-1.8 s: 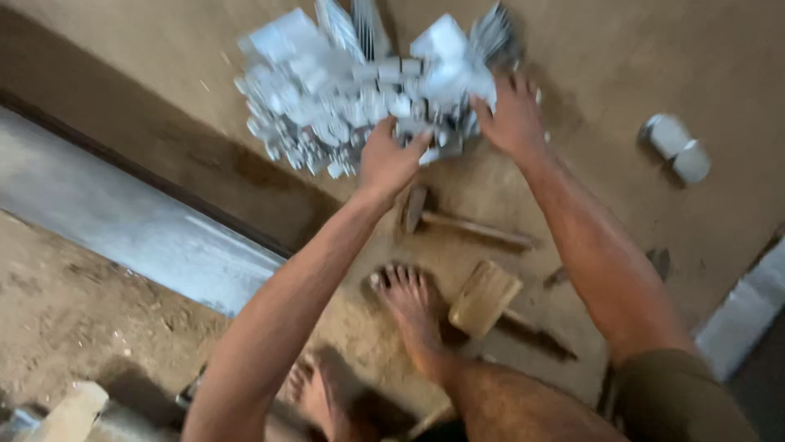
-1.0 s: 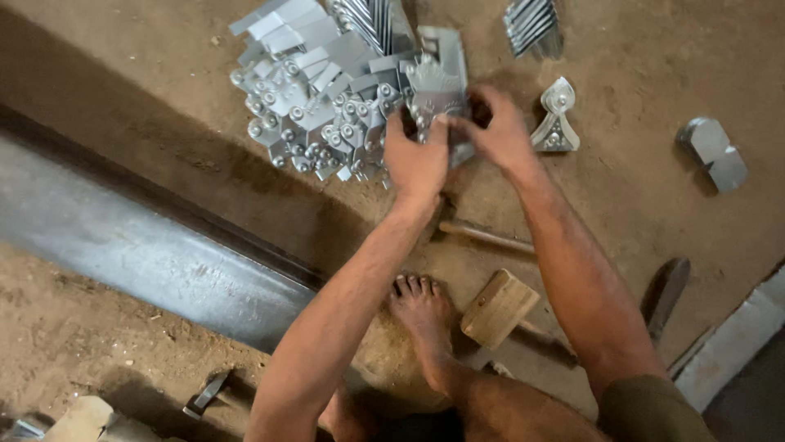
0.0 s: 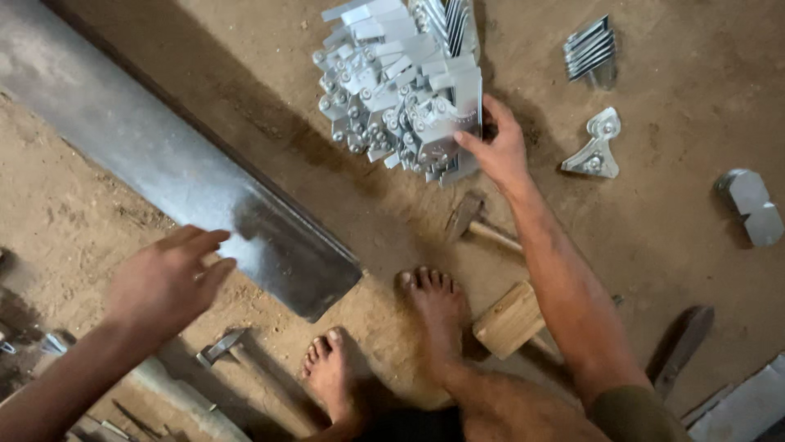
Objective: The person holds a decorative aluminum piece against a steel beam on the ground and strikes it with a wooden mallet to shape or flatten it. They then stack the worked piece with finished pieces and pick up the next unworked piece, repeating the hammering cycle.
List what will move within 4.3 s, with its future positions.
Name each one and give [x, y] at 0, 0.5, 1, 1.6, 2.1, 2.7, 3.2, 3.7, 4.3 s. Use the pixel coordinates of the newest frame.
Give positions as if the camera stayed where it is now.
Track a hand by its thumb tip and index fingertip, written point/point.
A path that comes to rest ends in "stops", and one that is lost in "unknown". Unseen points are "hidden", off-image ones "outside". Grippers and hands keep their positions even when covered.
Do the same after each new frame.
long steel beam: [172, 166] [172, 166] [184, 156] [206, 173] [245, 151] [183, 210] [202, 246] [215, 240] [215, 240]
stack of embossed aluminum pieces: [450, 108] [437, 114] [433, 128] hidden hidden hidden hidden hidden [430, 134]
small cross-peen hammer: [227, 347] [227, 347] [227, 347] [227, 347] [227, 347] [227, 347] [266, 384] [273, 420] [266, 414]
left hand: [230, 262]/[225, 234] [224, 296]/[209, 270] [283, 272]/[273, 246] [267, 248]/[278, 234] [279, 216]/[280, 203] [238, 274]/[189, 268] [253, 368]/[230, 347] [275, 400]/[274, 380] [399, 388]/[403, 366]
right hand: [453, 134]/[480, 90] [444, 133]/[461, 83] [454, 124]/[477, 74] [350, 259]/[354, 262] [393, 225]/[392, 225] [305, 285]/[321, 280] [324, 319]/[329, 299] [504, 248]/[513, 235] [431, 141]/[451, 99]

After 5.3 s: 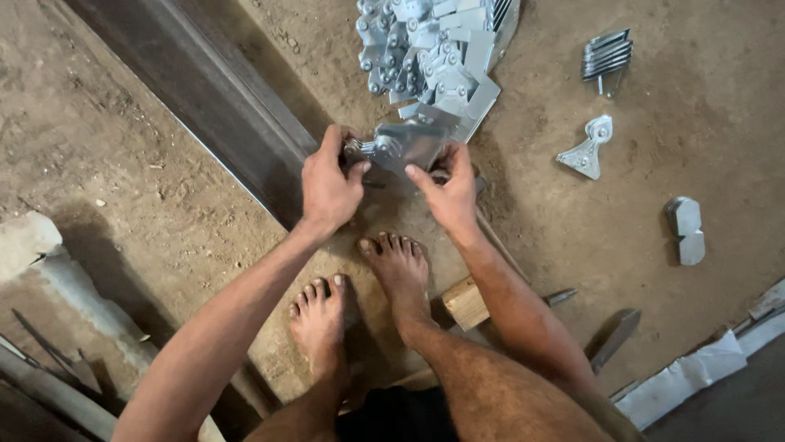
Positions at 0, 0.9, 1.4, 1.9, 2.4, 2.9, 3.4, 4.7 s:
wooden mallet: [469, 302] [469, 302] [469, 302] [469, 302] [469, 302] [469, 302] [469, 302] [358, 95]
stack of embossed aluminum pieces: [399, 150] [448, 135] [329, 180] [326, 189] [305, 161] [156, 198] [179, 190] [196, 174]
left hand: [365, 162]/[353, 137] [401, 142]/[408, 113] [299, 179]/[295, 133] [287, 208]/[247, 124] [351, 277]/[345, 240] [192, 215]/[200, 203] [206, 200]/[202, 191] [220, 192]/[225, 175]
right hand: [413, 170]/[436, 147] [459, 157]/[497, 134] [348, 222]/[353, 205] [349, 223]/[348, 213] [340, 198]/[336, 193] [439, 254]/[435, 235] [382, 262]/[372, 249] [394, 194]/[388, 207]

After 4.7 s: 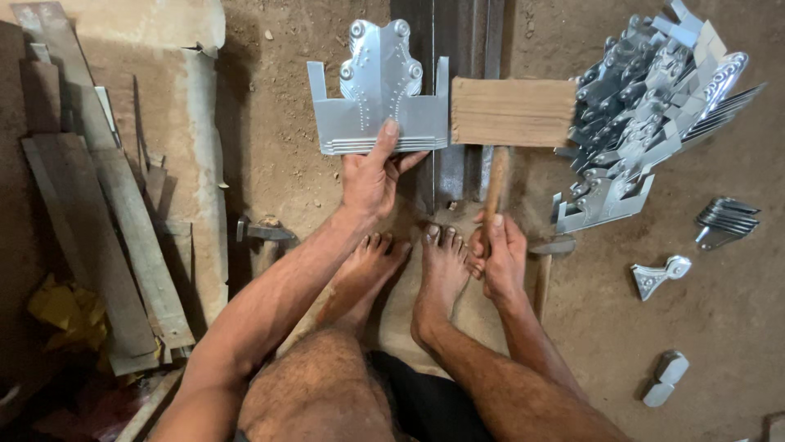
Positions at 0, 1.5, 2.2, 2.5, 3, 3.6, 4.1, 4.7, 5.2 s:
wooden mallet: [512, 114] [743, 342] [619, 134] [552, 131] [592, 8] [522, 105] [537, 109] [702, 128] outside
stack of embossed aluminum pieces: [379, 96] [381, 90] [406, 65] [413, 121] [394, 136] [393, 145] stops
left hand: [390, 126]/[396, 112] [392, 121]/[395, 108] [395, 108]/[383, 81] [401, 98]/[408, 80] [394, 107]/[421, 71] [395, 120]/[429, 84] [396, 122]/[428, 91] stops
right hand: [505, 221]/[487, 226] [536, 267]/[532, 251] [539, 235]/[531, 252] [519, 216]/[506, 227] [562, 181]/[524, 199] [509, 213]/[489, 228] [520, 219]/[503, 232] [552, 236]/[536, 234] [637, 298]/[605, 273]

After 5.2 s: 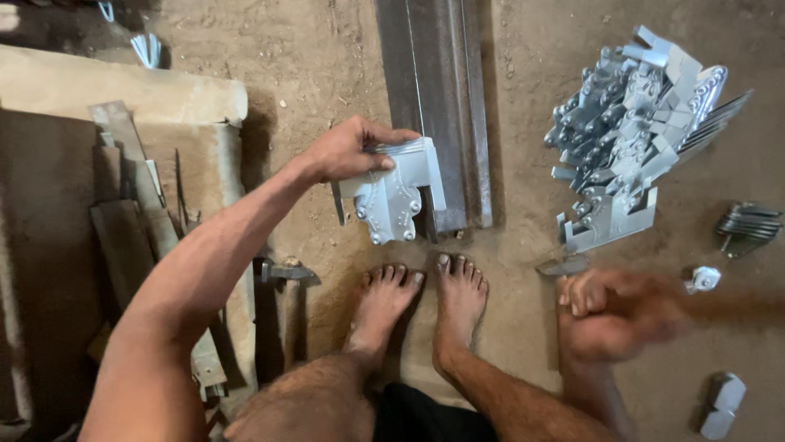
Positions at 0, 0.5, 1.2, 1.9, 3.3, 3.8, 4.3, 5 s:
wooden mallet: [742, 309] [489, 160] [516, 253] [537, 266] stops
stack of embossed aluminum pieces: [390, 188] [393, 193] [293, 120] [308, 118] stops
stack of embossed aluminum pieces: hidden hidden hidden [607, 203] [606, 195] [485, 190] [492, 206] [506, 194]
left hand: [390, 168]/[416, 137] [389, 171]/[413, 141] [294, 132]/[295, 131] [539, 214]/[537, 198] [567, 191]/[579, 173] [462, 167]/[476, 136] [464, 208]/[508, 125] [466, 244]/[465, 223]
right hand: [634, 308]/[601, 286] [545, 264]/[532, 279] [492, 332]/[494, 349] [603, 207]/[647, 205] [585, 207]/[666, 197] [484, 218]/[485, 211] [483, 241]/[484, 232] [498, 220]/[497, 212]

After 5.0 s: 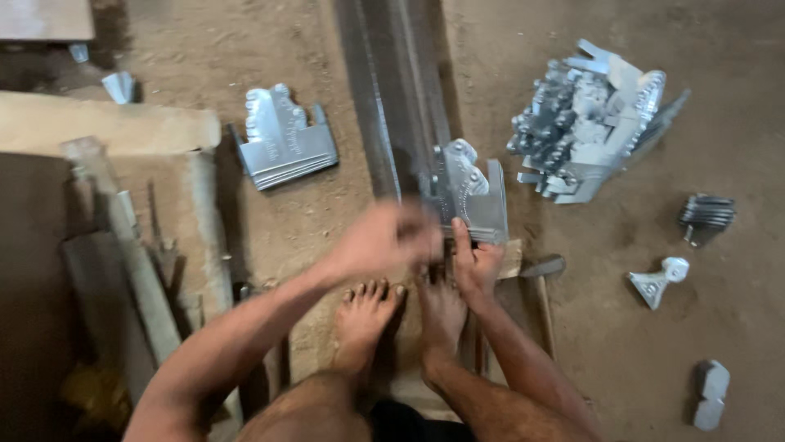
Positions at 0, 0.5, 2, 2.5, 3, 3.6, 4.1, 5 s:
wooden mallet: [505, 260] [505, 260] [461, 149] [544, 144] [526, 105] [612, 174] [565, 115] [520, 129]
stack of embossed aluminum pieces: [469, 196] [439, 188] [346, 149] [348, 150] [347, 149] [347, 151] [349, 143] [362, 201]
left hand: [432, 244]/[431, 225] [433, 221]/[437, 214] [360, 175]/[363, 163] [362, 173]/[364, 163] [361, 172]/[358, 159] [361, 171]/[362, 161] [360, 165]/[360, 154] [370, 177]/[386, 148]
right hand: [463, 221]/[462, 214] [458, 230]/[443, 224] [476, 237]/[456, 245] [491, 233]/[496, 231] [505, 231]/[506, 240] [491, 252]/[506, 259] [513, 228]/[511, 237] [517, 252]/[512, 260]

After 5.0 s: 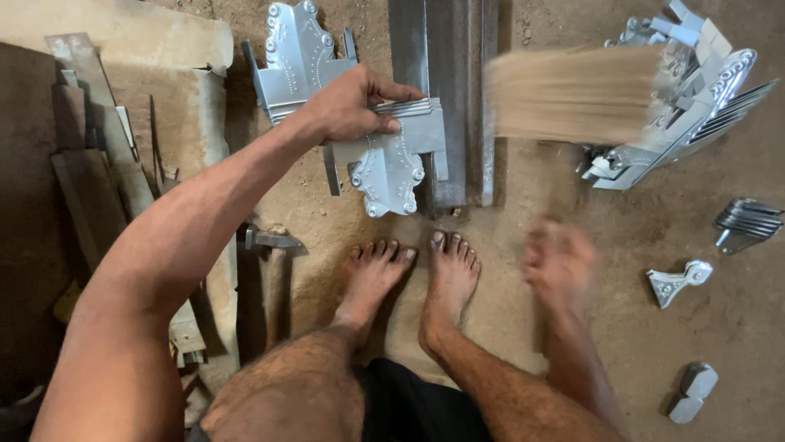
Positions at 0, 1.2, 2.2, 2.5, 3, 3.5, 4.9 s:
wooden mallet: [574, 96] [561, 138] [536, 246] stops
stack of embossed aluminum pieces: [386, 153] [388, 152] [295, 61] [314, 70] stops
stack of embossed aluminum pieces: hidden hidden hidden [646, 133] [634, 131] [609, 148] [507, 153]
left hand: [397, 128]/[420, 96] [392, 128]/[419, 93] [291, 94]/[295, 90] [319, 121]/[325, 133] [593, 156]/[609, 99] [577, 149]/[583, 113] [451, 253]/[460, 237]
right hand: [540, 233]/[532, 239] [525, 248]/[516, 260] [575, 251]/[578, 250] [647, 157]/[698, 153] [622, 137]/[665, 142] [576, 174]/[615, 168] [504, 192]/[499, 188]

